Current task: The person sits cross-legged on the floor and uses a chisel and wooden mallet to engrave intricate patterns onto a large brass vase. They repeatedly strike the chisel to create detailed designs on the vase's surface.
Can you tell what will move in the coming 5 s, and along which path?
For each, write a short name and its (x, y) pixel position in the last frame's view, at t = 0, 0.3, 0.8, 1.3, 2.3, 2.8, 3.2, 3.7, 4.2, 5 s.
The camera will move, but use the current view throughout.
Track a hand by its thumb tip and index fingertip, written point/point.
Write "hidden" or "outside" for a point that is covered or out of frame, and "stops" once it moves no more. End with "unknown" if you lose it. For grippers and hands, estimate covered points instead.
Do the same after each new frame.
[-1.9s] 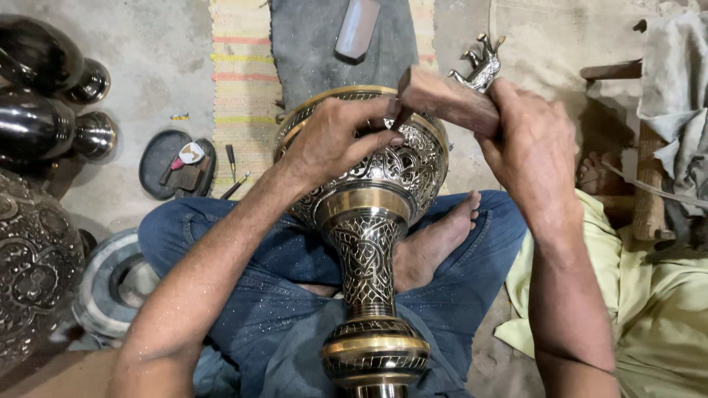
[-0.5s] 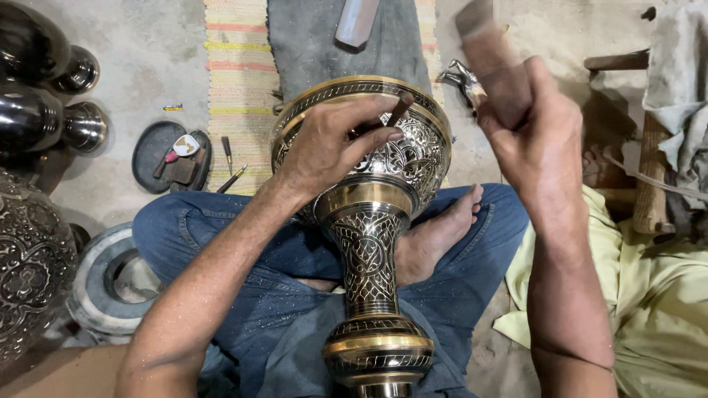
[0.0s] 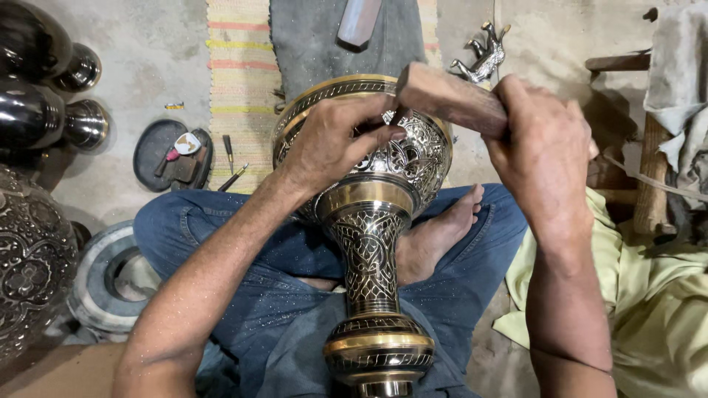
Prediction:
wooden stick mallet: (492, 116) (499, 107) (488, 123) (491, 121) (490, 125) (497, 120) (507, 136) (482, 161) (495, 183) (482, 203)
small engraving chisel: (396, 117) (402, 114) (395, 123) (403, 131) (392, 135) (403, 132) (407, 139) (400, 152) (408, 166) (409, 181)
left hand: (401, 137)/(399, 113) (402, 140)/(402, 111) (398, 144)/(399, 122) (394, 155)/(397, 130) (396, 151)/(397, 123) (396, 154)/(402, 128) (395, 161)/(405, 134) (397, 170)/(408, 142) (395, 180)/(409, 158) (389, 193)/(399, 174)
right hand: (489, 124)/(505, 102) (482, 124)/(507, 105) (484, 128)/(504, 111) (474, 132)/(501, 115) (486, 134)/(501, 117) (482, 140)/(498, 120) (477, 155)/(492, 132) (476, 166)/(491, 146) (470, 174)/(486, 173) (471, 170)/(491, 173)

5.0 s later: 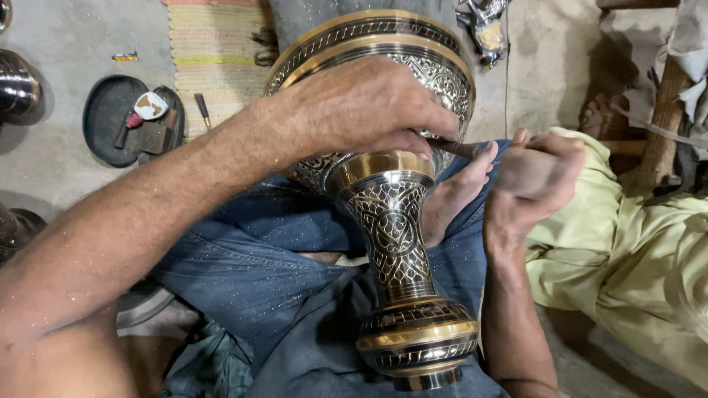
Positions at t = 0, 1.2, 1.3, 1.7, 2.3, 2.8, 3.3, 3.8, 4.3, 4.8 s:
wooden stick mallet: (531, 171) (515, 175) (539, 188) (528, 184) (531, 191) (502, 175) (571, 167) (519, 118) (533, 107) (550, 94)
small engraving chisel: (451, 147) (439, 167) (439, 168) (434, 168) (434, 170) (435, 172) (434, 140) (423, 116) (425, 105) (422, 104)
left hand: (425, 162)/(438, 138) (416, 162)/(426, 153) (414, 161)/(425, 153) (411, 162)/(423, 155) (414, 161)/(419, 157) (415, 157)/(416, 157) (412, 157)/(428, 132) (414, 131)/(424, 110) (410, 128)/(421, 89) (407, 129)/(421, 97)
right hand: (519, 132)/(544, 135) (513, 135)/(533, 140) (512, 134)/(525, 142) (502, 137)/(510, 145) (499, 140)/(516, 146) (492, 138)/(507, 144) (523, 112)/(550, 106) (512, 100)/(536, 92) (500, 117)/(531, 102) (511, 114)/(529, 107)

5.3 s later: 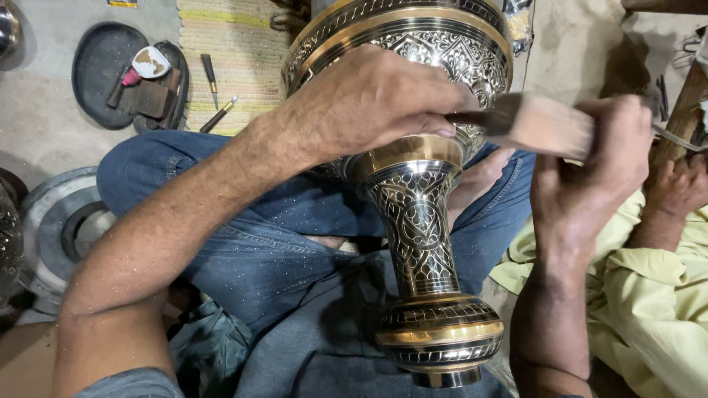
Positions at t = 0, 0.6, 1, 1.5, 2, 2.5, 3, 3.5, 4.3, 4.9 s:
wooden stick mallet: (573, 133) (563, 151) (557, 158) (586, 182) (577, 129) outside outside outside outside outside
small engraving chisel: (465, 117) (470, 134) (472, 144) (472, 166) (348, 71) (257, 51) (264, 55) (267, 58) (288, 66) (292, 65)
left hand: (453, 140)/(477, 107) (452, 156)/(473, 122) (446, 159)/(463, 129) (444, 162)/(455, 148) (395, 74)/(404, 48) (277, 51)/(262, 38) (281, 62)/(258, 34) (290, 64)/(268, 47) (298, 69)/(287, 54) (309, 69)/(290, 50)
right hand: (554, 137)/(580, 127) (549, 128)/(583, 117) (538, 124)/(586, 117) (563, 119)/(572, 125) (535, 103)/(567, 88) outside outside outside outside outside

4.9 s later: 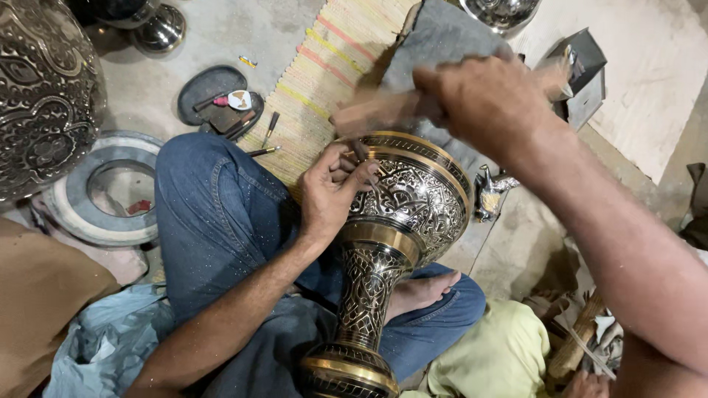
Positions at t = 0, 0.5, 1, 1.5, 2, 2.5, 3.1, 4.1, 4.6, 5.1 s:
wooden stick mallet: (445, 99) (444, 97) (463, 98) (444, 103) (446, 106) (457, 110) (461, 114) (459, 124) (447, 121) (458, 131)
small engraving chisel: (364, 160) (365, 156) (366, 154) (368, 156) (371, 156) (372, 160) (371, 165) (373, 171) (371, 171) (359, 180)
left hand: (374, 168)/(366, 152) (371, 168)/(368, 155) (373, 167)/(369, 157) (377, 169)/(372, 160) (379, 172)/(374, 163) (378, 173)/(375, 163) (379, 176)/(374, 168) (382, 182)/(376, 173) (379, 184)/(375, 171) (380, 187)/(370, 179)
right hand: (436, 93)/(434, 87) (432, 103)/(436, 94) (433, 96)/(442, 86) (432, 110)/(441, 98) (441, 111)/(449, 104) (434, 112)/(441, 101) (438, 117)/(440, 101) (443, 125)/(438, 103) (439, 130)/(444, 107) (447, 134)/(443, 115)

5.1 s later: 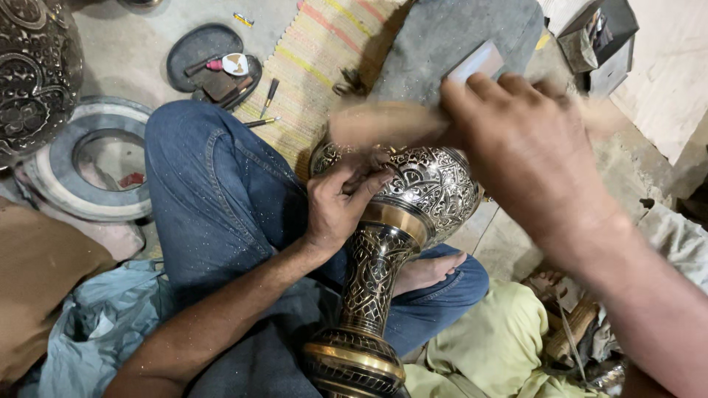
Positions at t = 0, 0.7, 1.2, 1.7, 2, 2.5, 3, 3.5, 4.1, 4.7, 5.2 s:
wooden stick mallet: (476, 122) (476, 128) (472, 140) (514, 211) (508, 209) (476, 225) (500, 211) (535, 216) (525, 226) (520, 222) (539, 225)
small engraving chisel: (363, 171) (349, 194) (349, 152) (399, 64) (321, 93) (396, 56) (520, 169) (508, 179) (510, 188) (498, 183) (511, 186)
large engraved vase with brass bands: (386, 222) (386, 222) (386, 222) (388, 233) (382, 226) (387, 230) (397, 245) stops
left hand: (385, 179)/(374, 170) (380, 185)/(372, 173) (370, 152)/(364, 138) (411, 79)/(418, 66) (325, 106)/(320, 100) (410, 68)/(400, 53) (502, 193)/(514, 168) (490, 193)/(502, 176) (497, 203)/(511, 187) (479, 193)/(491, 177) (490, 201)/(505, 184)
right hand: (463, 124)/(460, 103) (456, 128)/(443, 106) (486, 156)/(493, 128) (493, 200)/(500, 199) (492, 195)/(490, 197) (471, 213)/(460, 213) (483, 207)/(509, 202) (516, 211)/(537, 204) (513, 226)/(535, 218) (508, 224)/(526, 217) (514, 223)/(536, 216)

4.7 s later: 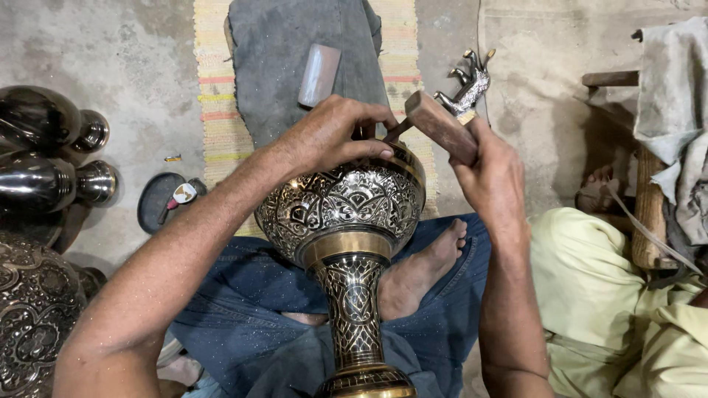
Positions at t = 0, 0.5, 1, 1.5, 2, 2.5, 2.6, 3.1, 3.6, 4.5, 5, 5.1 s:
wooden stick mallet: (461, 144) (473, 137) (458, 146) (475, 145) (453, 153) (472, 139) (453, 149) (471, 139) (456, 129) (442, 117) (447, 89) (436, 111)
small engraving chisel: (396, 132) (397, 130) (394, 134) (397, 138) (391, 138) (390, 135) (387, 138) (389, 135) (382, 125) (365, 122) stops
left hand: (381, 155)/(390, 131) (385, 158)/(396, 131) (386, 161)/(397, 135) (383, 163)/(394, 144) (378, 165)/(389, 143) (378, 161)/(390, 136) (379, 163)/(387, 134) (374, 160)/(384, 134) (371, 155)/(378, 127) (363, 147)/(361, 123) stops
right hand: (451, 154)/(464, 135) (447, 153)/(463, 130) (448, 156)/(462, 142) (444, 157)/(459, 148) (447, 162)/(461, 144) (443, 155)/(459, 139) (447, 156)/(461, 139) (444, 155)/(458, 137) (439, 150)/(455, 129) (434, 131)/(441, 102) stops

